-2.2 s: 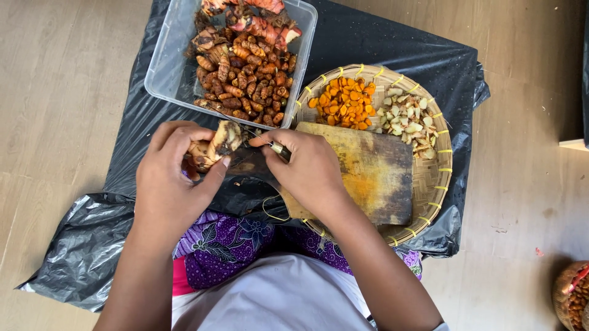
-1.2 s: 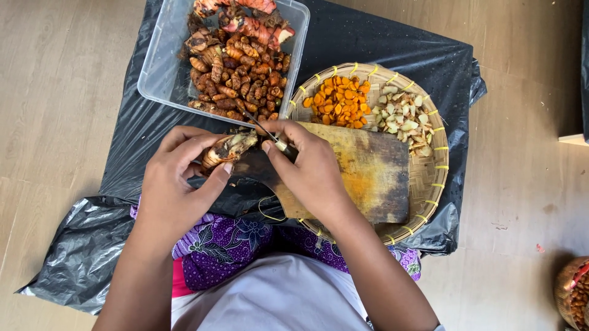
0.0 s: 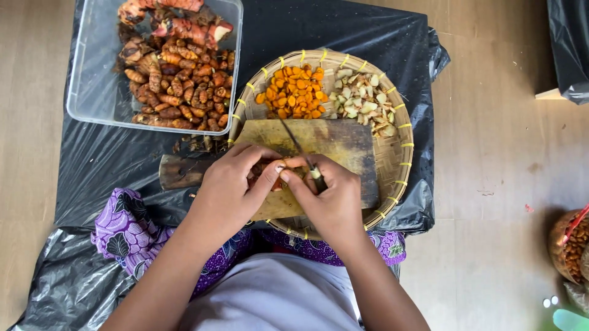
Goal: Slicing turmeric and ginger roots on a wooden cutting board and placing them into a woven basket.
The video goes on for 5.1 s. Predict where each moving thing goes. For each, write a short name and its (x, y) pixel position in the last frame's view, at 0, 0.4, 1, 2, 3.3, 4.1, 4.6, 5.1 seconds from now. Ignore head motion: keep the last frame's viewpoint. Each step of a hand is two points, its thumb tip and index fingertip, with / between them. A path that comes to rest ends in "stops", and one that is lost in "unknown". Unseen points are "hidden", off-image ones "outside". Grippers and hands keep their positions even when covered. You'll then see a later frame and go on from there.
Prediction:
knobby reddish ginger root: (272, 172) (140, 155) (187, 168) (264, 166) stops
small dark-handled knife: (306, 158) (228, 140) (232, 152) (295, 180) (289, 170) (295, 183) (292, 182) (293, 179)
left hand: (275, 169)/(275, 161) (116, 148)/(123, 139) (166, 152)/(185, 149) (264, 176)/(272, 156) (263, 177)/(266, 156) (269, 181)/(273, 162) (267, 178)/(270, 160) (265, 180)/(268, 158)
right hand: (288, 176)/(293, 166) (221, 161)/(232, 156) (233, 164)/(223, 124) (307, 209)/(299, 174) (300, 198)/(292, 171) (305, 211)/(297, 182) (302, 209)/(293, 184) (306, 211)/(299, 186)

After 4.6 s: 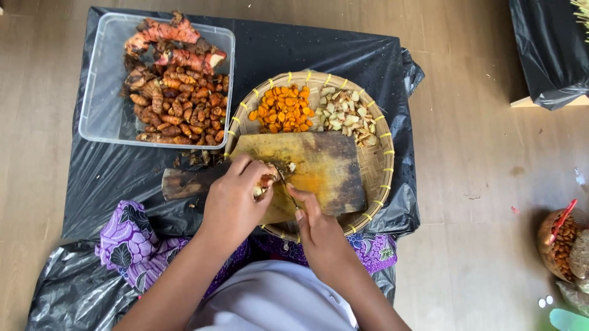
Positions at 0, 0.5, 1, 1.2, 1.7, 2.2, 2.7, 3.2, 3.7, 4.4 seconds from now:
knobby reddish ginger root: (263, 180) (262, 181) (263, 181) (264, 183) (265, 182) (264, 180) (274, 176) stops
small dark-handled knife: (289, 190) (290, 187) (289, 190) (287, 187) (288, 187) (298, 196) (309, 189) (301, 193) stops
left hand: (266, 188)/(268, 171) (264, 190)/(266, 169) (266, 192)/(269, 168) (266, 192)/(268, 171) (266, 189)/(268, 170) (267, 184)/(265, 168) (269, 188)/(278, 162) (279, 185)/(275, 170) (275, 187)/(272, 170) (275, 185)/(279, 167)
right hand: (299, 215)/(291, 193) (303, 217)/(296, 194) (303, 227)/(294, 188) (297, 212)/(288, 185) (298, 210)/(288, 185) (312, 222)/(301, 196) (317, 218)/(314, 186) (309, 220)/(303, 190) (308, 213)/(303, 186) (312, 225)/(305, 188)

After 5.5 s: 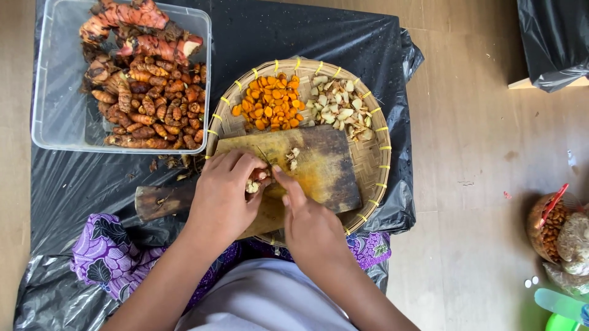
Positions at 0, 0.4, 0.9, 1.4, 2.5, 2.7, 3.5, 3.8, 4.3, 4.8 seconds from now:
small dark-handled knife: (278, 175) (288, 186) (290, 189) (275, 171) (286, 183) (294, 196) (287, 193) (285, 190) (277, 179) (284, 185)
right hand: (289, 204)/(282, 169) (302, 219)/(296, 185) (307, 225)/(295, 185) (288, 186)/(277, 166) (297, 210)/(289, 179) (308, 225)/(302, 195) (300, 220)/(290, 186) (299, 217)/(288, 184) (290, 204)/(281, 171) (296, 209)/(287, 180)

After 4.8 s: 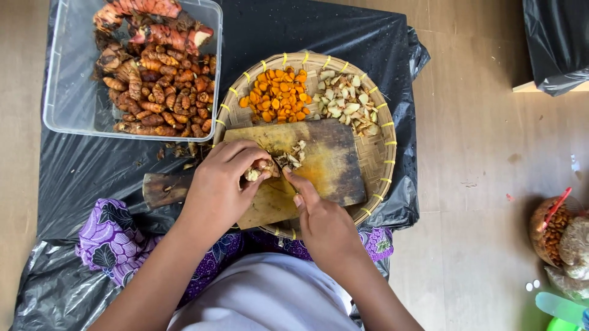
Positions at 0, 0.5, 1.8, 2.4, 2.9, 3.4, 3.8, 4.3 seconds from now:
knobby reddish ginger root: (259, 170) (259, 172) (258, 172) (258, 168) (259, 172) (262, 182) (264, 182) (264, 177)
small dark-handled knife: (288, 177) (289, 179) (291, 188) (303, 184) (303, 182) (290, 185) (290, 186) (295, 179)
left hand: (263, 179)/(265, 157) (264, 180)/(265, 160) (262, 182)/(265, 160) (260, 180)/(263, 156) (263, 180)/(262, 160) (269, 202)/(268, 169) (260, 202)/(273, 173) (259, 193)/(270, 168)
right hand: (299, 202)/(291, 173) (299, 203)/(291, 173) (304, 219)/(293, 189) (316, 216)/(307, 179) (313, 211)/(305, 175) (301, 221)/(289, 180) (303, 226)/(290, 181) (303, 216)/(296, 176)

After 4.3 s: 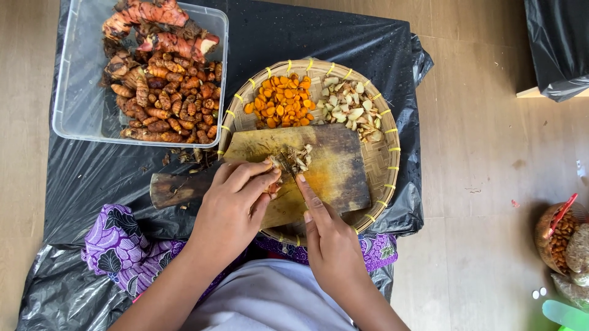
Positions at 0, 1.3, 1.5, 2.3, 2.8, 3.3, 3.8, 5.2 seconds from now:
small dark-handled knife: (301, 184) (298, 194) (303, 202) (296, 191) (285, 171) (287, 179) (305, 201) (301, 199)
left hand: (265, 197)/(277, 173) (266, 201)/(277, 178) (268, 202)/(276, 178) (267, 205)/(275, 180) (268, 197)/(277, 181) (264, 202)/(275, 181) (260, 213)/(263, 192) (254, 199)/(265, 184)
right hand: (309, 221)/(302, 181) (308, 223)/(308, 198) (316, 233)/(312, 204) (308, 220)/(303, 189) (298, 190)/(288, 171) (297, 208)/(293, 177) (319, 230)/(313, 201) (314, 223)/(306, 195)

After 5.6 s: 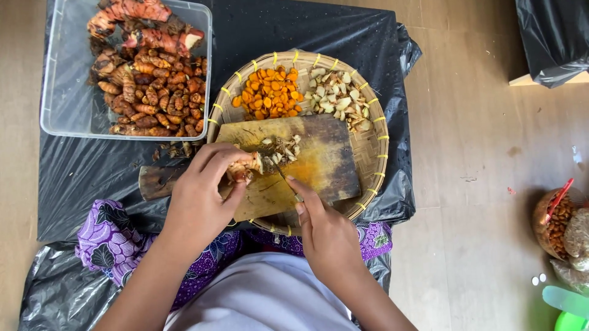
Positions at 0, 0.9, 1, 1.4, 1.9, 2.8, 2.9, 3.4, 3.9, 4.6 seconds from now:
knobby reddish ginger root: (243, 167) (247, 179) (247, 179) (239, 177) (238, 172) (246, 176) (244, 175) (254, 185) (256, 187) (247, 187)
small dark-handled knife: (289, 184) (289, 190) (284, 191) (284, 190) (283, 190) (282, 197) (272, 201) (261, 216) (257, 210) (284, 184)
left hand: (240, 188)/(247, 162) (231, 196)/(250, 192) (243, 194)/(251, 187) (241, 185)/(245, 169) (239, 187)/(244, 159) (246, 174)/(255, 149) (244, 170)/(253, 149) (246, 155)/(262, 168) (248, 159)/(261, 176) (236, 153)/(251, 163)
right hand: (303, 210)/(295, 180) (300, 212)/(293, 181) (296, 215)/(287, 186) (296, 214)/(287, 181) (297, 212)/(289, 184) (292, 219)/(285, 175) (282, 220)/(280, 176) (273, 225)/(268, 186) (270, 224)/(266, 200) (295, 200)/(282, 190)

